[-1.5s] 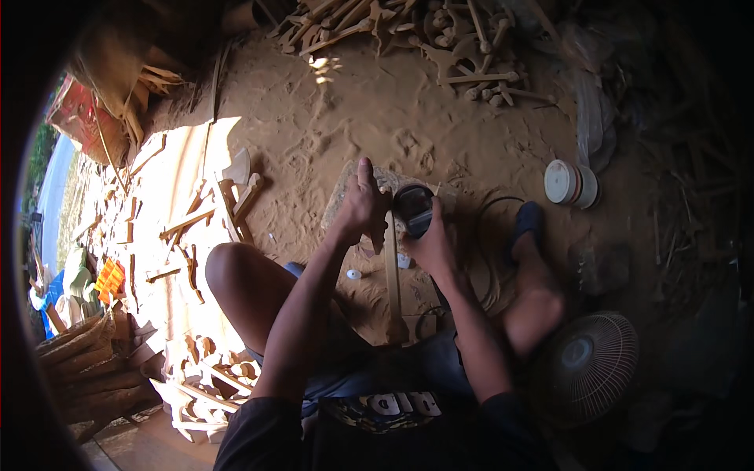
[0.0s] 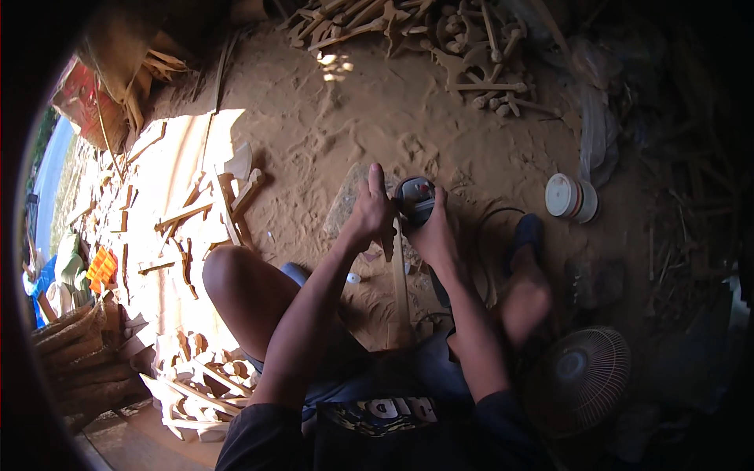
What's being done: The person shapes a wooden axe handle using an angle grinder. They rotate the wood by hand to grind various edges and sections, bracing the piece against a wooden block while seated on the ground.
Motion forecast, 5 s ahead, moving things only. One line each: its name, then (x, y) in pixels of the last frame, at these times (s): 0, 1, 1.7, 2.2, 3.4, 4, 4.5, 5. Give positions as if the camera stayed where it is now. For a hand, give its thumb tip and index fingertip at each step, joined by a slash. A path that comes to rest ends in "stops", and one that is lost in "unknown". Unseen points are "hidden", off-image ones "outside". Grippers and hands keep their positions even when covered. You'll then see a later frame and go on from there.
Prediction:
wooden axe: (398, 257) (406, 261) (375, 244) (370, 205) (360, 215) (363, 214) (360, 210) (361, 208)
angle grinder: (418, 205) (443, 252) (448, 237) (486, 224) (440, 226) (436, 226) (437, 228) (443, 228)
left hand: (384, 178)/(379, 178) (393, 172)/(400, 189) (375, 179)/(370, 197) (415, 191)/(411, 178) (421, 210)/(406, 197) (420, 206)/(408, 194) (413, 217)/(405, 201) (418, 229)/(405, 214)
right hand: (407, 222)/(434, 191) (427, 271)/(459, 237) (432, 254)/(468, 224) (469, 242)/(508, 213) (426, 243)/(460, 209) (423, 242)/(456, 208) (422, 245)/(455, 209) (430, 244)/(463, 211)

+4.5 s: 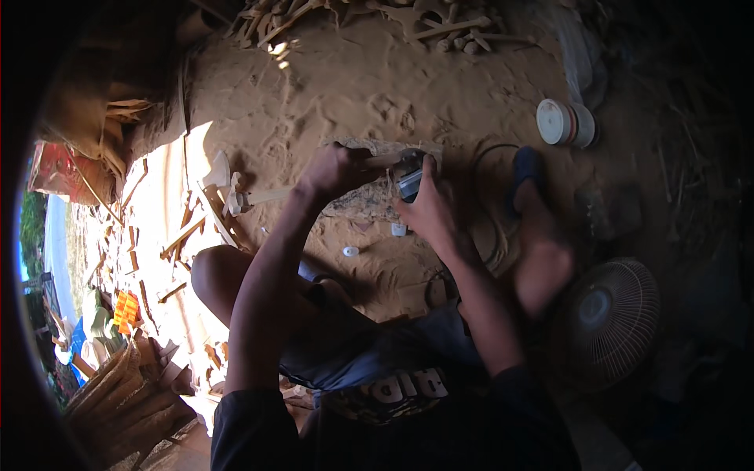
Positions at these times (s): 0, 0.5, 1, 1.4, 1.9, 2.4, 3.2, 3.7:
wooden axe: (324, 183) (324, 180) (321, 178) (323, 177) (332, 184) (310, 124) (399, 173) (419, 226)
angle grinder: (412, 180) (419, 179) (412, 181) (413, 183) (419, 183) (509, 142) (529, 153) (536, 156)
left hand: (381, 175)/(369, 161) (389, 185)/(373, 174) (378, 186)/(375, 172) (383, 181)/(367, 167) (377, 164)/(364, 151) (197, 89)/(249, 85) (282, 94)/(312, 102) (405, 237)/(392, 249)
right hand: (400, 201)/(427, 156) (408, 199)/(437, 156) (401, 202)/(429, 161) (403, 202)/(431, 163) (410, 206)/(436, 163) (487, 159)/(530, 134) (507, 168)/(548, 142) (511, 167)/(548, 147)

